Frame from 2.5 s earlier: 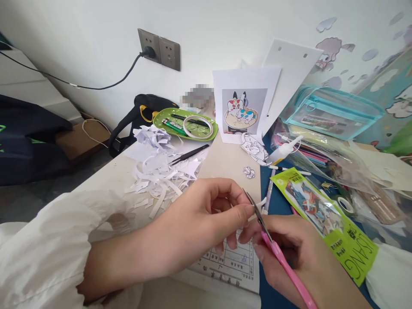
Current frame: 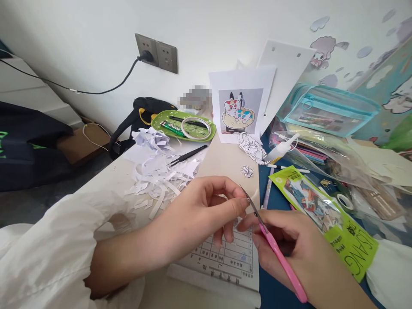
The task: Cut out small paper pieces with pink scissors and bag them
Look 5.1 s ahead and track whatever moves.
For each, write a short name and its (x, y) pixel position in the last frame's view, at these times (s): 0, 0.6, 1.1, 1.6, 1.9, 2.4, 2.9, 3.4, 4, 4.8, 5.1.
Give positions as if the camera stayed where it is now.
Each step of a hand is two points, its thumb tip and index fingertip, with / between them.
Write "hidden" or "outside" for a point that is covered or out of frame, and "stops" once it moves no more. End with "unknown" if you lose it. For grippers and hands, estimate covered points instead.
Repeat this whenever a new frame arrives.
pink-handled scissors: (271, 240) (275, 242) (277, 245) (278, 244) (277, 244) (278, 241) (276, 244) (272, 244) (273, 245) (283, 227) (287, 221)
tiny white paper piece with black outline: (249, 200) (252, 201) (252, 205) (252, 204) (251, 204) (252, 201) (253, 204) (252, 203) (252, 203) (250, 201) (255, 209)
left hand: (252, 201)/(246, 210) (257, 201)/(249, 212) (256, 206)/(246, 216) (255, 208)/(246, 219) (253, 209)/(245, 219) (257, 206)/(249, 217) (254, 204)/(249, 214) (255, 204)/(247, 214) (255, 206)/(245, 217) (255, 201)/(249, 212) (259, 219)/(250, 221)
right hand: (255, 248)/(240, 249) (254, 252)/(241, 248) (256, 258)/(247, 252) (255, 255)/(239, 249) (259, 259)/(241, 254) (257, 247)/(244, 246) (255, 252)/(243, 244) (248, 255)/(233, 254) (255, 255)/(240, 254) (254, 235)/(249, 230) (256, 217)/(254, 219)

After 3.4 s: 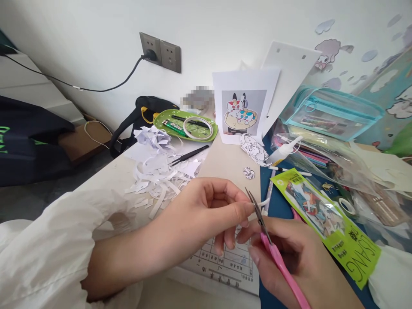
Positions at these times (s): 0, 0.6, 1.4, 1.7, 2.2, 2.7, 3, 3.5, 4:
pink-handled scissors: (274, 249) (274, 249) (285, 231) (290, 225) (293, 224) (286, 233) (295, 240) (291, 249) (289, 250)
tiny white paper piece with black outline: (255, 206) (255, 206) (252, 203) (257, 212) (260, 213) (246, 198) (249, 200) stops
left hand: (258, 207)/(249, 218) (258, 209)/(248, 220) (258, 204)/(252, 215) (261, 222)/(252, 225) (262, 223)/(258, 223) (250, 201)/(247, 208) (253, 204)/(247, 213) (256, 205)/(251, 216) (254, 204)/(246, 217)
right hand: (249, 259)/(234, 258) (257, 260)/(241, 258) (256, 238)/(250, 234) (258, 221)/(256, 222) (258, 217)/(261, 227) (255, 230)/(261, 237) (267, 249)/(255, 243) (271, 261)/(247, 255) (265, 254)/(247, 248)

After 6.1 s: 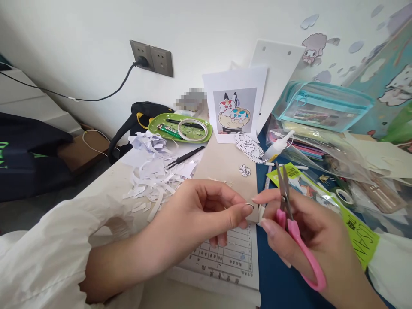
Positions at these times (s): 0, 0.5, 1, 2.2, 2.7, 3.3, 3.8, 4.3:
pink-handled scissors: (292, 227) (287, 232) (298, 245) (297, 252) (294, 251) (282, 221) (280, 216) (276, 215)
tiny white paper piece with black outline: (250, 206) (253, 211) (248, 209) (248, 215) (248, 214) (251, 214) (252, 219) (249, 221)
left hand: (254, 213)/(248, 223) (258, 217)/(258, 227) (254, 214)/(246, 223) (255, 226)/(244, 234) (257, 220)/(245, 230) (258, 216)/(252, 230) (261, 222)/(250, 239) (253, 215)/(243, 230)
right hand: (259, 223)/(253, 210) (257, 218)/(254, 214) (272, 261)/(258, 256) (277, 263)/(259, 263) (273, 262)/(260, 264) (255, 216)/(256, 217) (253, 226)/(261, 229) (252, 226)/(260, 228)

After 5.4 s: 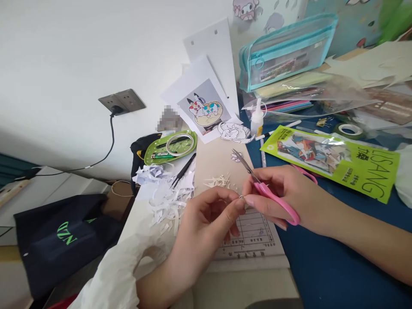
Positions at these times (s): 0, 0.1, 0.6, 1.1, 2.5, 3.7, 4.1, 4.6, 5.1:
pink-handled scissors: (266, 190) (266, 189) (268, 192) (281, 201) (283, 208) (282, 207) (273, 191) (267, 202) (265, 204)
tiny white paper piece with black outline: (243, 197) (243, 197) (240, 197) (232, 193) (233, 195) (232, 194) (237, 197) (244, 200) (244, 201)
left hand: (247, 199)/(244, 208) (246, 198)/(247, 204) (242, 197)/(246, 207) (235, 193)/(236, 199) (235, 195)/(235, 208) (235, 196)/(233, 209) (238, 194)/(244, 206) (246, 199)/(249, 207) (246, 202)/(247, 207)
right hand: (242, 208)/(252, 205) (243, 208)/(253, 204) (245, 209)/(253, 203) (267, 223)/(259, 220) (276, 229)/(262, 228) (273, 224)/(262, 223) (250, 207)/(248, 194) (247, 207)/(250, 202) (248, 207)/(247, 206)

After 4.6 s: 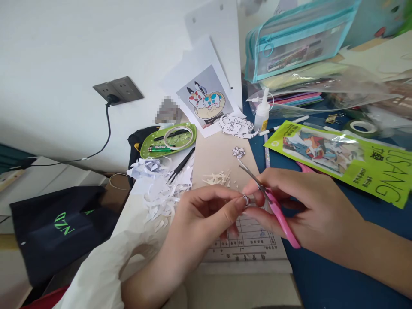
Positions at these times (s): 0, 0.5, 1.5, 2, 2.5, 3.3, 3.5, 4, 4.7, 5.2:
pink-handled scissors: (272, 203) (270, 206) (275, 223) (273, 221) (272, 220) (278, 211) (282, 214) (279, 211) (277, 220) (283, 227)
tiny white paper piece with black outline: (246, 200) (246, 201) (230, 195) (230, 195) (229, 195) (247, 206) (249, 208) (247, 207) (238, 199) (234, 199)
left hand: (249, 200)/(252, 208) (248, 202)/(249, 208) (234, 194)/(230, 208) (232, 193)/(228, 205) (231, 196)/(227, 207) (248, 206)/(250, 218) (250, 208)/(252, 218) (251, 209)/(254, 215) (242, 200)/(238, 211) (235, 199)/(233, 209)
right hand: (249, 208)/(252, 202) (250, 208)/(248, 207) (259, 241)/(247, 238) (257, 236)/(245, 235) (261, 231)/(247, 233) (252, 213)/(253, 206) (252, 211)/(256, 211) (255, 210)/(253, 211) (255, 230)/(257, 232) (262, 249)/(251, 241)

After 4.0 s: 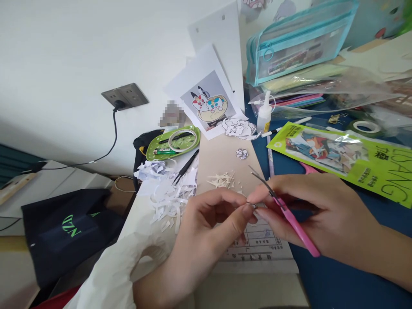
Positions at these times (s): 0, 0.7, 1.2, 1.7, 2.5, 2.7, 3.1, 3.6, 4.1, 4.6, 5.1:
pink-handled scissors: (284, 209) (282, 219) (288, 225) (288, 225) (285, 204) (285, 207) (283, 211) (282, 197) (281, 198) (279, 198) (281, 210)
tiny white paper piece with black outline: (252, 206) (243, 198) (239, 198) (240, 200) (244, 198) (247, 201) (250, 204) (250, 203) (253, 204) (245, 197) (248, 202)
left hand: (256, 207)/(259, 213) (247, 199)/(243, 210) (241, 197)/(238, 208) (240, 202)/(237, 211) (243, 198)/(245, 210) (246, 199)/(250, 212) (253, 207)/(257, 216) (257, 208)/(260, 219) (256, 210)/(254, 216) (249, 196)/(245, 207) (253, 203)/(250, 211)
right hand: (260, 209)/(258, 210) (260, 229)/(262, 231) (267, 248)/(257, 240) (277, 249)/(260, 250) (256, 211)/(255, 206) (257, 208)/(260, 206) (258, 204)/(255, 202) (257, 208)/(255, 208) (258, 213)/(263, 212) (255, 210)/(261, 212) (255, 211)/(253, 204)

